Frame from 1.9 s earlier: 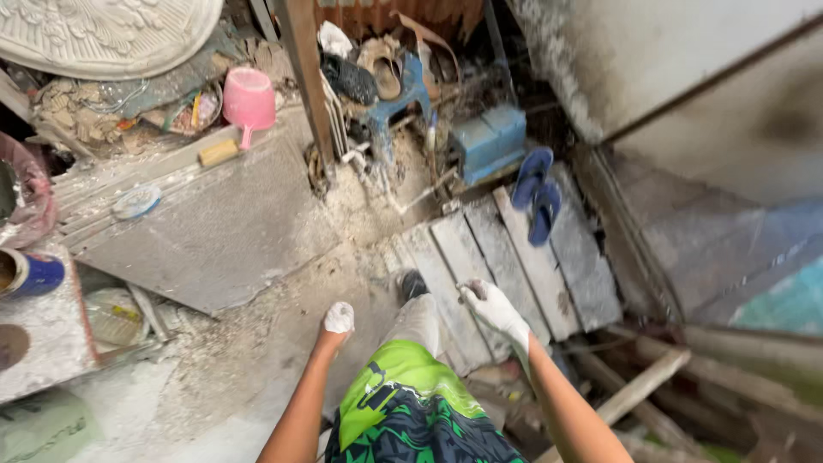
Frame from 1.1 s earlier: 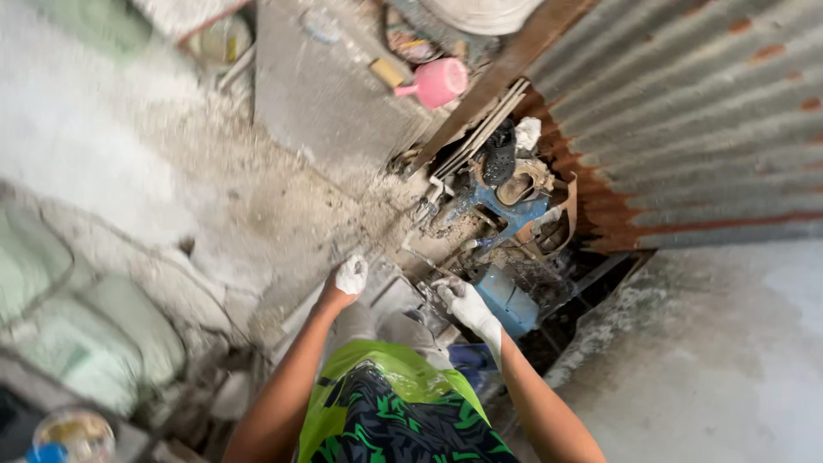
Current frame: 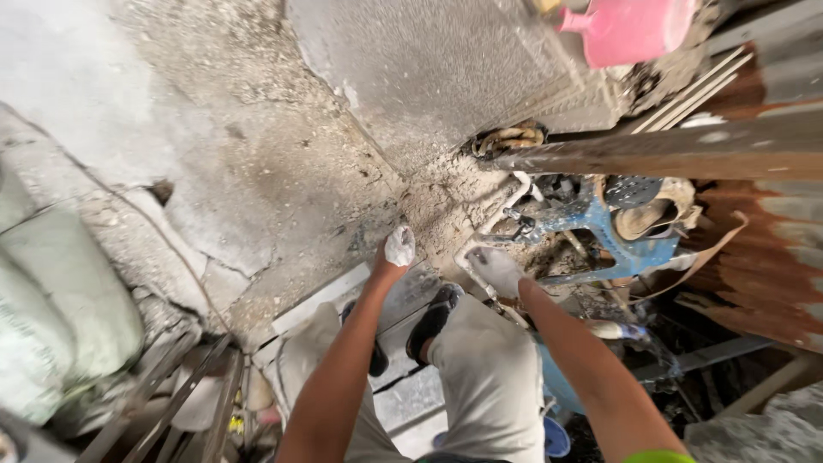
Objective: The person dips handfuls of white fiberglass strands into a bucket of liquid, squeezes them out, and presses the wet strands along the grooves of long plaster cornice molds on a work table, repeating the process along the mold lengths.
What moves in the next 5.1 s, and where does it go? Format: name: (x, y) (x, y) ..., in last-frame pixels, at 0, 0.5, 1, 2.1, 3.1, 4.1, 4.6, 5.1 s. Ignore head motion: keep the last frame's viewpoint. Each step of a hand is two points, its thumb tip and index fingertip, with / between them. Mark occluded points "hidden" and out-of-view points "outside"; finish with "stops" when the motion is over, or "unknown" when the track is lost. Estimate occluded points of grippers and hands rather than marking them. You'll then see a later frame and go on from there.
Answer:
left hand: (416, 236)/(414, 222) (441, 204)/(432, 195) (482, 177)/(489, 187) (463, 206)/(468, 188) (488, 153)/(499, 161) (492, 184)/(491, 185) (487, 178)/(482, 182) (474, 174)/(485, 179)
right hand: (467, 256)/(469, 253) (430, 152)/(433, 152) (477, 173)/(468, 166) (463, 155)/(453, 169) (468, 186)/(490, 169) (457, 142)/(449, 153) (470, 181)/(457, 184) (460, 181)/(451, 182)

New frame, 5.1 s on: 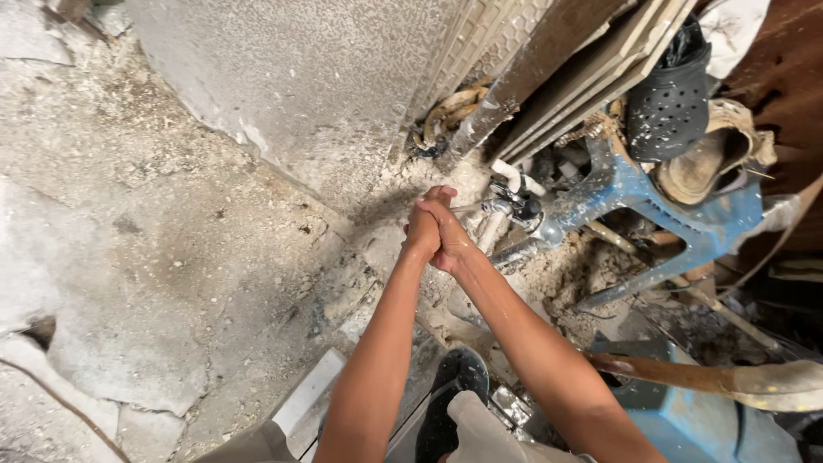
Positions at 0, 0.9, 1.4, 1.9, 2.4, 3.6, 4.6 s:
left hand: (439, 185)/(457, 187) (438, 208)/(444, 184) (405, 197)/(403, 195) (446, 186)/(447, 180) (431, 184)/(455, 207) (406, 256)/(391, 226) unknown
right hand: (420, 197)/(412, 204) (417, 191)/(414, 198) (443, 172)/(437, 175) (452, 184)/(435, 195) (437, 195)/(425, 211) (453, 254)/(450, 271) unknown

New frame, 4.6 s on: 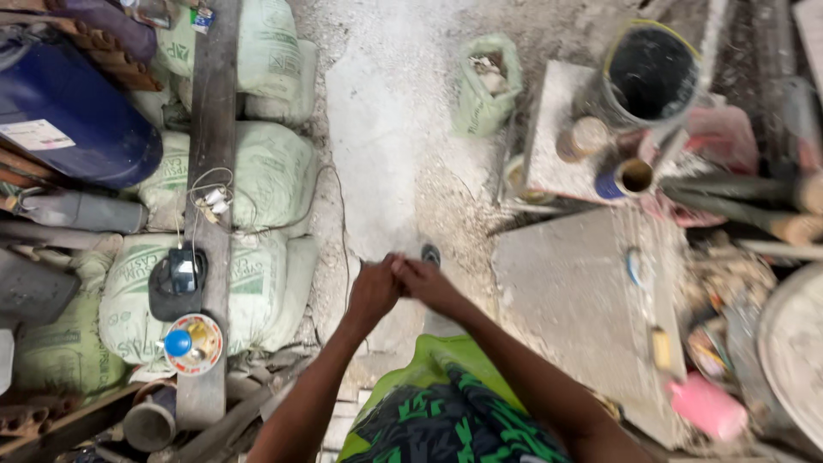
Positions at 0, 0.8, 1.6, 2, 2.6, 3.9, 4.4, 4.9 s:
left hand: (403, 260)/(400, 259) outside outside outside outside outside outside outside
right hand: (396, 264)/(391, 280) outside outside outside outside outside outside outside

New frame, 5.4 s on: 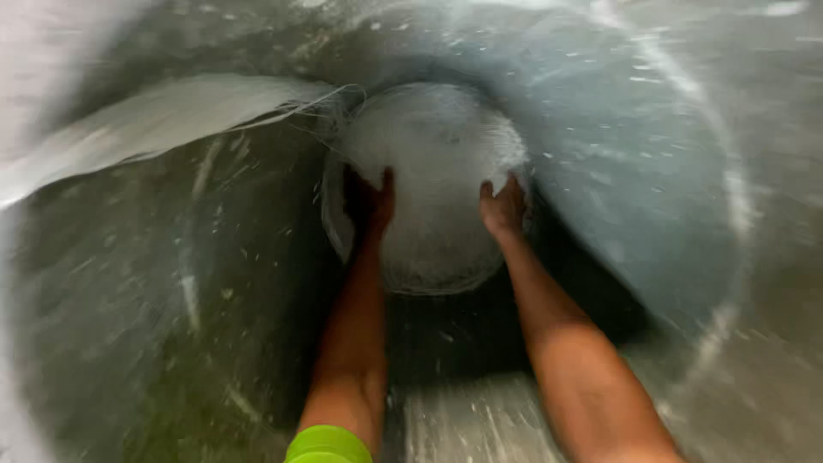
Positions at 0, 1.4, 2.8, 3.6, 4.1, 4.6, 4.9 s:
bundle of white fiberglass strands: (433, 186) (520, 353) hidden hidden hidden hidden hidden
left hand: (401, 133)/(329, 129) outside/(534, 458) unknown
right hand: (472, 152)/(514, 141) (585, 432)/(580, 382) unknown

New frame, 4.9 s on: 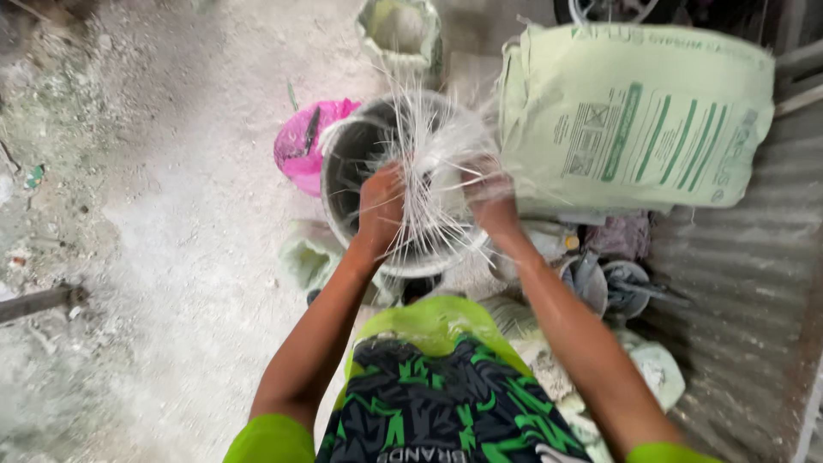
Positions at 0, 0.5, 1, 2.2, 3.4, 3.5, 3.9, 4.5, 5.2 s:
bundle of white fiberglass strands: (437, 170) (452, 165) (436, 171) (423, 162) (421, 209) (421, 209) (421, 209) (415, 160) (425, 153)
left hand: (423, 185)/(430, 168) (431, 173)/(440, 159) (412, 179)/(422, 157) (412, 156)/(417, 127) (431, 138)/(442, 125) (425, 144)/(425, 129) (412, 195)/(400, 179) (438, 207)/(404, 184) (407, 192)/(414, 181)
right hand: (460, 155)/(452, 140) (468, 146)/(457, 146) (454, 158)/(446, 146) (434, 153)/(440, 124) (434, 145)/(433, 172) (454, 124)/(439, 138) (488, 167)/(485, 148) (453, 266)/(456, 261) (444, 244)/(442, 238)

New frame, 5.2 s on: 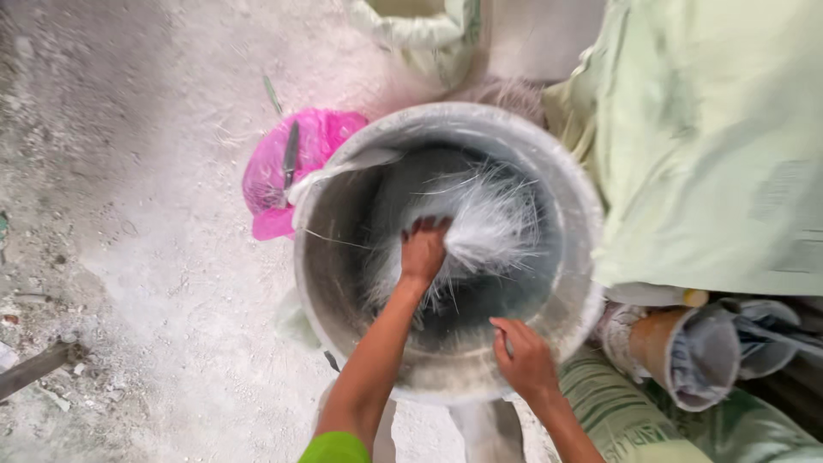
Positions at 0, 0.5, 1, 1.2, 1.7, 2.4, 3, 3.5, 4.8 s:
bundle of white fiberglass strands: (463, 234) outside hidden hidden hidden hidden hidden hidden outside
left hand: (436, 234)/(447, 215) (458, 267)/(457, 254) (555, 305)/(571, 290) (643, 393)/(683, 372) (598, 439)/(631, 287) (477, 287)/(485, 277) (499, 238)/(448, 138) outside outside
right hand: (497, 332)/(494, 319) (457, 313)/(423, 272) (506, 323)/(537, 218) (516, 305)/(559, 246) (554, 317)/(610, 259) unknown

